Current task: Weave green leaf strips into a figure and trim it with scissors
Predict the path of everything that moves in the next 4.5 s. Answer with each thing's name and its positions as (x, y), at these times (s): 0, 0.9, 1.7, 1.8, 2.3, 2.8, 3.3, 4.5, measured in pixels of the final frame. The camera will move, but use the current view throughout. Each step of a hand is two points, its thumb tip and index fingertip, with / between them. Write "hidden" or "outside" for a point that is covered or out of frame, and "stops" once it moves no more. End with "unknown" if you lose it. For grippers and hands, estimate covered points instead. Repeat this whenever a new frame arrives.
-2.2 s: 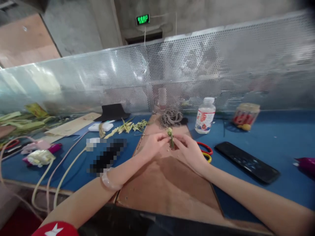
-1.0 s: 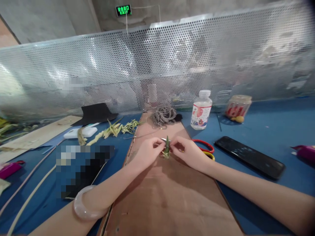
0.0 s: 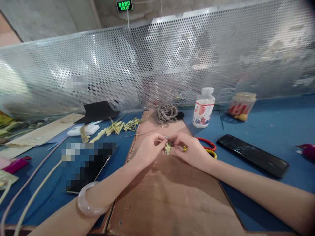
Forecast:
small woven green leaf figure: (168, 147) (166, 145) (167, 146) (167, 146) (171, 143) (172, 144) (179, 146) (174, 147)
left hand: (167, 141)/(168, 143) (165, 138)/(167, 140) (163, 138)/(163, 141) (164, 138)/(164, 141) (164, 136)/(163, 140) (167, 138)/(166, 142) (175, 146)/(175, 150) (177, 143)/(177, 147)
right hand: (176, 148)/(179, 149) (176, 149)/(179, 151) (179, 148)/(180, 149) (180, 148)/(181, 150) (180, 144)/(180, 147) (179, 142)/(181, 144) (179, 141)/(179, 141) (180, 146)/(176, 147)

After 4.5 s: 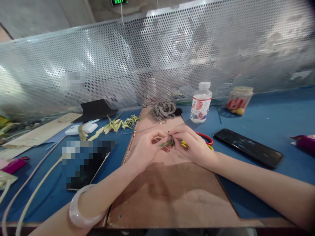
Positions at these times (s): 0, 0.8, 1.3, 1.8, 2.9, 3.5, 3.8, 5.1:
small woven green leaf figure: (170, 142) (168, 139) (168, 141) (167, 153) (168, 154) (169, 152) stops
left hand: (173, 138)/(173, 142) (167, 136)/(169, 139) (167, 137)/(169, 139) (167, 150)/(168, 156) (171, 150)/(173, 153) (168, 150)/(170, 152) (168, 152)/(172, 153) (170, 148)/(170, 150)
right hand: (177, 141)/(172, 142) (176, 137)/(171, 135) (173, 139)/(170, 140) (172, 150)/(171, 155) (175, 149)/(173, 153) (175, 148)/(174, 154) (176, 148)/(174, 153) (177, 147)/(176, 151)

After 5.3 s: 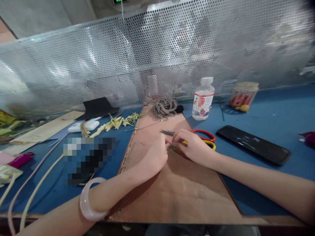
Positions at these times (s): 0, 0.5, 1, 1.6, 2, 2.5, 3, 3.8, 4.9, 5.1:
left hand: (168, 146)/(170, 146) (168, 145)/(172, 143) (168, 143)/(171, 146) (171, 144)/(173, 145) (172, 142)/(169, 139) (174, 143)/(171, 141) (174, 142)/(175, 142) (173, 145)/(174, 142) stops
right hand: (177, 143)/(176, 146) (175, 145)/(175, 148) (175, 147)/(177, 152) (179, 144)/(176, 147) (176, 143)/(175, 146) (174, 145)/(174, 147) (174, 146)/(168, 144) (176, 143)/(171, 145) (176, 146)/(176, 149) (176, 146)/(176, 148)

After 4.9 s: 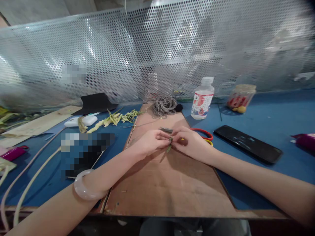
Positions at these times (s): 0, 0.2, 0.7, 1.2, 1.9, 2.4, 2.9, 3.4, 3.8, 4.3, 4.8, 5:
right hand: (175, 143)/(174, 146) (175, 143)/(174, 146) (175, 142)/(175, 146) (174, 141)/(173, 143) (174, 141)/(173, 144) (177, 135)/(173, 135) (178, 139)/(172, 140) (176, 140)/(173, 140) (176, 140)/(172, 139) (177, 139)/(172, 139) stops

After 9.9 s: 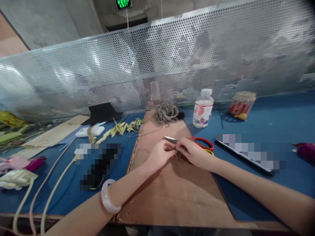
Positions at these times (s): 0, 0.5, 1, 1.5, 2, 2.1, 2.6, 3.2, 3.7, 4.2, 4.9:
right hand: (178, 148)/(179, 151) (178, 147)/(179, 151) (178, 148)/(178, 151) (177, 148)/(178, 151) (177, 150)/(177, 152) (177, 149)/(177, 151) (176, 149)/(177, 144) (177, 149)/(178, 145) (179, 148)/(178, 150) (181, 150)/(179, 153) (181, 151)/(182, 151)

